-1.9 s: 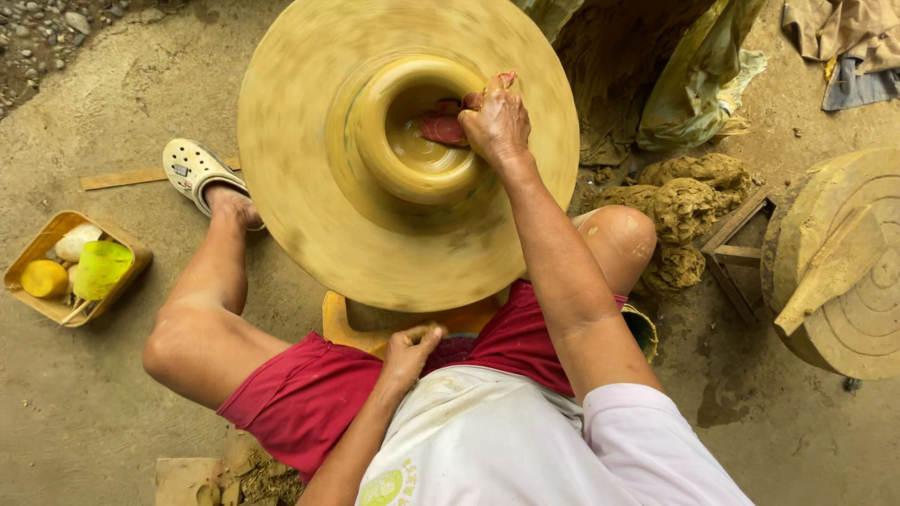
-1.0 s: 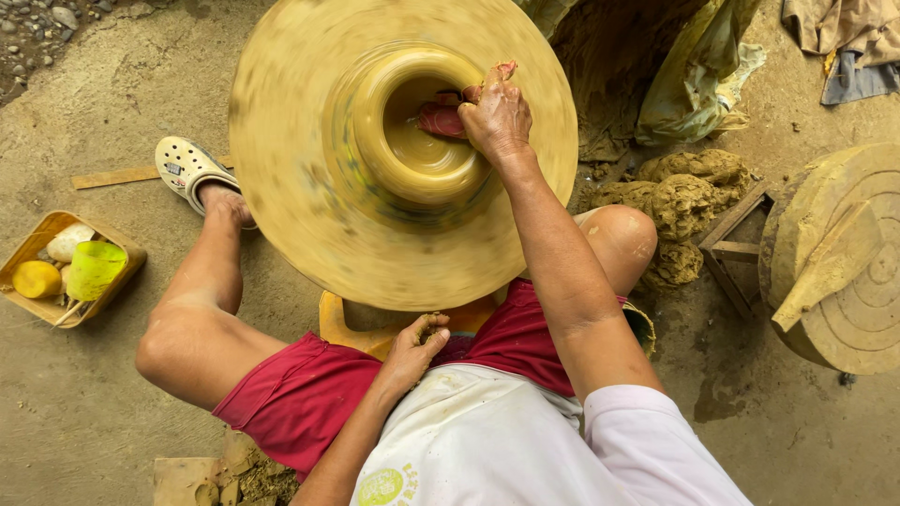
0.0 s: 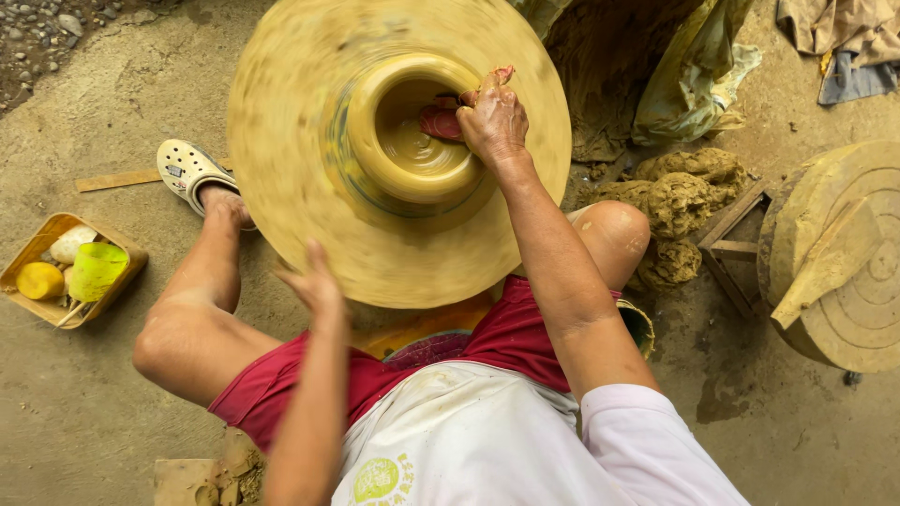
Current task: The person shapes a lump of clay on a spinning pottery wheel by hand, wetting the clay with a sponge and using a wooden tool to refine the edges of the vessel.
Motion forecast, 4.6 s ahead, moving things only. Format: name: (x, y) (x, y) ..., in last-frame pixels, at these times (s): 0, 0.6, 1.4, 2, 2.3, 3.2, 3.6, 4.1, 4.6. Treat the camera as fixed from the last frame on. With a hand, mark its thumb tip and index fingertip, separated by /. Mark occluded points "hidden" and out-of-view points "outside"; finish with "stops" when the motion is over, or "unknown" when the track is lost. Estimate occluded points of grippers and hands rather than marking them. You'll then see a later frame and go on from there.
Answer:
red sponge cloth: (443, 121) (448, 118) (448, 118) (443, 120) (445, 118) (447, 111) (449, 109) (457, 101) (453, 102)
left hand: (319, 238)/(274, 253) (282, 199)/(261, 201) (305, 162)/(285, 151) (445, 326)/(439, 322) (443, 328)/(434, 327) (441, 328)/(431, 324) (436, 328)/(435, 321) (330, 249)/(316, 253) (444, 321)/(440, 313)
right hand: (466, 108)/(481, 93) (471, 103)/(485, 88) (466, 108)/(484, 90) (463, 109)/(480, 92) (466, 111)/(485, 93) (468, 108)/(481, 92) (473, 103)/(483, 91) (477, 94)/(491, 82) (478, 90)/(492, 86)

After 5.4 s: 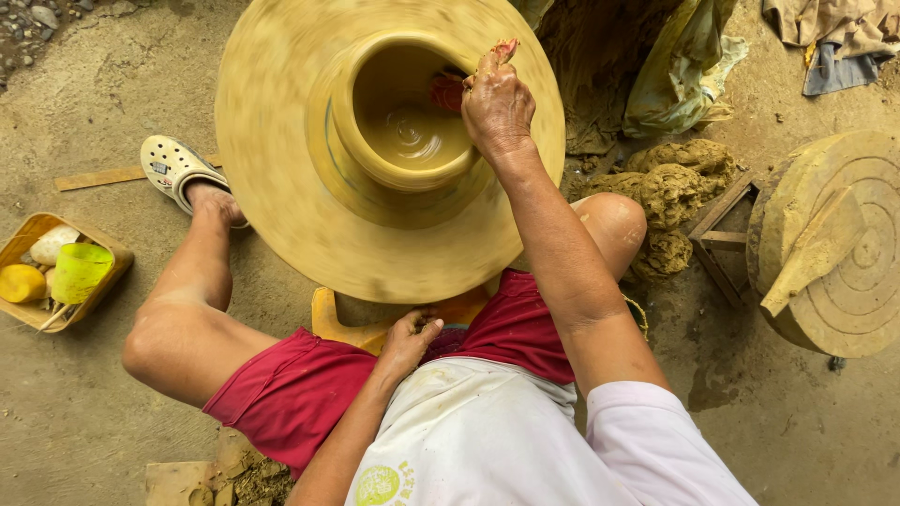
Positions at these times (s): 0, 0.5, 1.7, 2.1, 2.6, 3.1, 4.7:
red sponge cloth: (449, 91) (449, 90) (452, 116) (455, 100) (449, 106) stops
right hand: (473, 77)/(487, 79) (474, 75)/(487, 76) (462, 90)/(482, 75) (468, 85)/(491, 89) (477, 96)/(488, 84) stops

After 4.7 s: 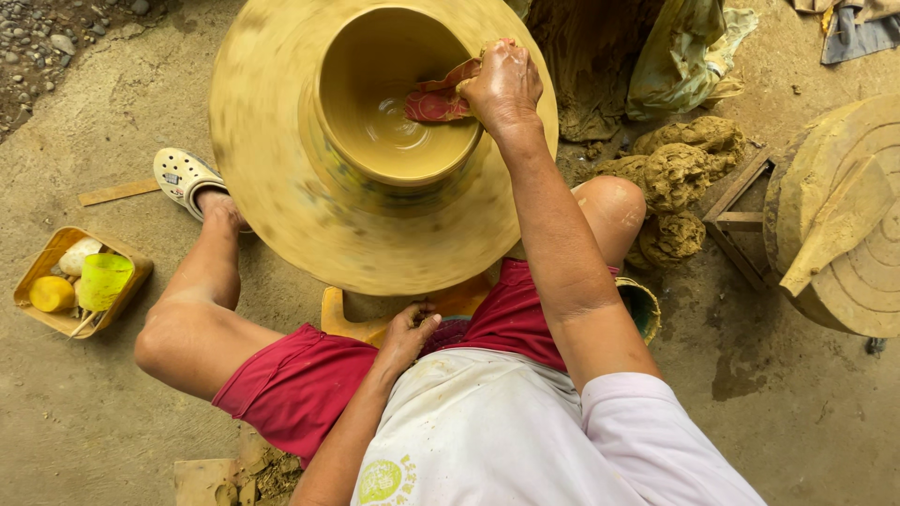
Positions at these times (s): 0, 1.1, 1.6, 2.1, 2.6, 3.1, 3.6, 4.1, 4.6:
wet clay pot: (399, 98) (392, 135) (392, 135) (392, 135) (384, 129) (386, 136) (386, 138) (381, 136) (394, 134)
red sponge cloth: (442, 98) (862, 338) (645, 276) (618, 295) stops
left hand: (438, 316)/(432, 306) (402, 331)/(396, 318) (403, 330)/(396, 315) (423, 331)/(412, 315) stops
right hand: (469, 85)/(484, 75) (814, 256)/(817, 257) (601, 285)/(606, 277) (545, 170)/(545, 160) (444, 162)/(444, 146) (434, 169)/(438, 146) (433, 171)/(437, 147) (428, 172)/(434, 146) (439, 174)/(440, 147)

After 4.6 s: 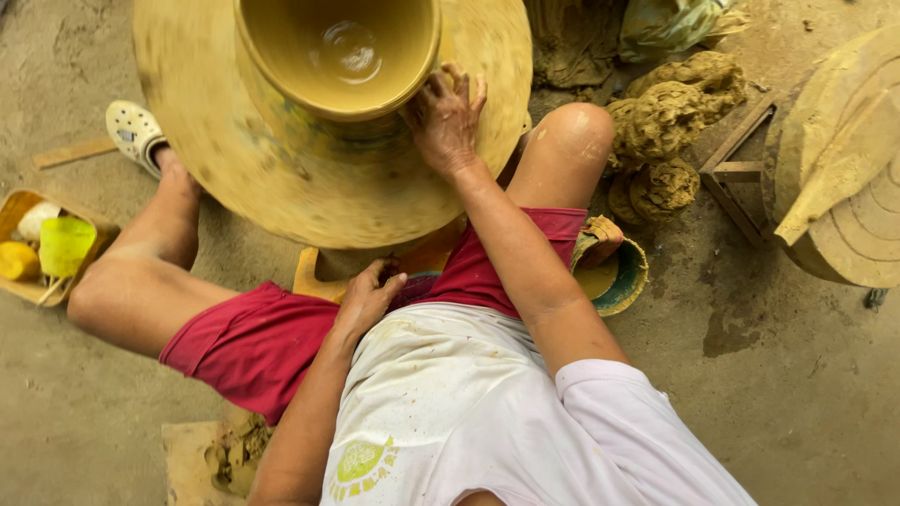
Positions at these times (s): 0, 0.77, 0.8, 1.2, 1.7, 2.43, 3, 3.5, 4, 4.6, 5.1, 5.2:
round pottery wheel: (332, 63) (332, 63) (332, 63) (332, 63) (332, 63) (338, 80) (360, 61) stops
wet clay pot: (337, 46) (354, 53) (354, 53) (354, 53) (354, 53) (354, 53) (354, 53) (374, 19) (377, 22) (365, 26) stops
flat wooden shaping tool: hidden hidden hidden hidden (553, 276) (801, 342) (492, 30) (470, 47) (469, 52) (462, 61) stops
left hand: (403, 275)/(393, 263) (380, 288)/(372, 272) (377, 288)/(370, 272) (376, 293)/(368, 278) (366, 303)/(355, 287) (179, 167)/(213, 156) (395, 83)/(390, 66) outside/(417, 84) (461, 5)/(416, 85) (464, 7)/(423, 74) (490, 9)/(446, 65) (493, 9)/(450, 63)

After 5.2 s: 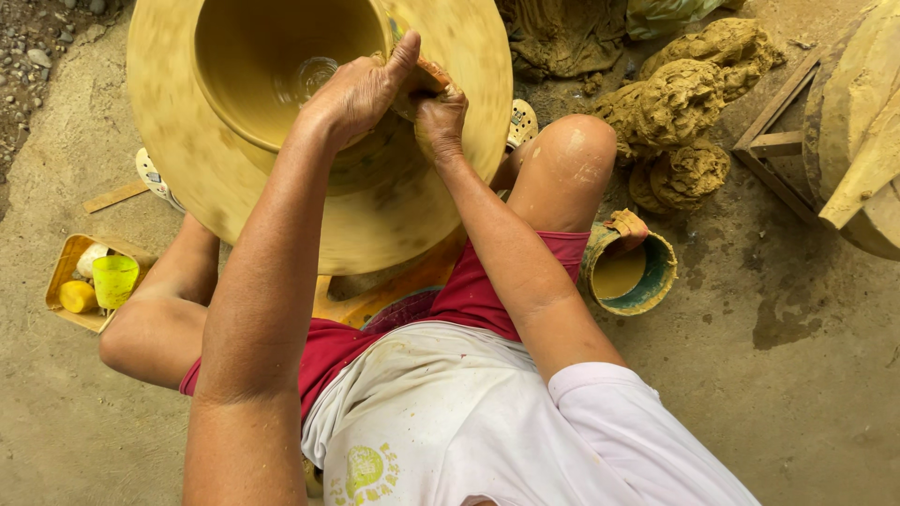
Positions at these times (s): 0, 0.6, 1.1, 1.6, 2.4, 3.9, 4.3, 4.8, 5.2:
left hand: (416, 35)/(397, 85) (423, 46)/(394, 92) (431, 52)/(400, 88) (434, 58)/(400, 92) (435, 70)/(384, 83) (432, 89)/(394, 100) (420, 90)/(376, 108) (192, 166)/(145, 182) (232, 225)/(228, 244)
right hand: (416, 93)/(410, 64) (413, 91)/(410, 71) (405, 83)/(411, 62) (409, 83)/(413, 60) (415, 86)/(418, 64) (422, 90)/(422, 85) (422, 90)/(424, 91) (426, 103)/(423, 80) (427, 103)/(426, 95)

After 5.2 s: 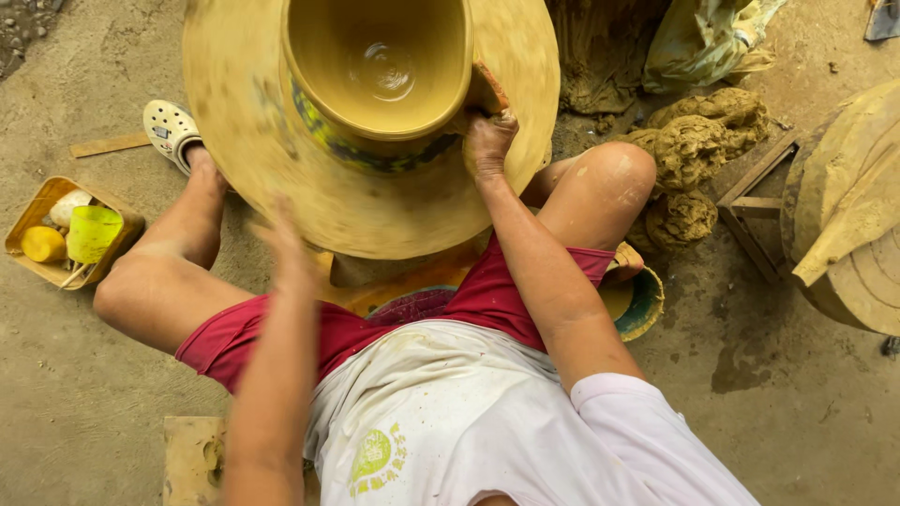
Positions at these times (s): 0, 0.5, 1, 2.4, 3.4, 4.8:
left hand: (273, 193)/(253, 213) (437, 261)/(434, 265) (489, 71)/(461, 101) (533, 107)/(452, 59) (535, 120)/(456, 58) (538, 118)/(456, 53)
right hand: (477, 114)/(478, 106) (470, 116)/(472, 101) (468, 110)/(469, 91) (468, 102)/(472, 96) (488, 105)/(480, 90) (495, 103)/(476, 87)

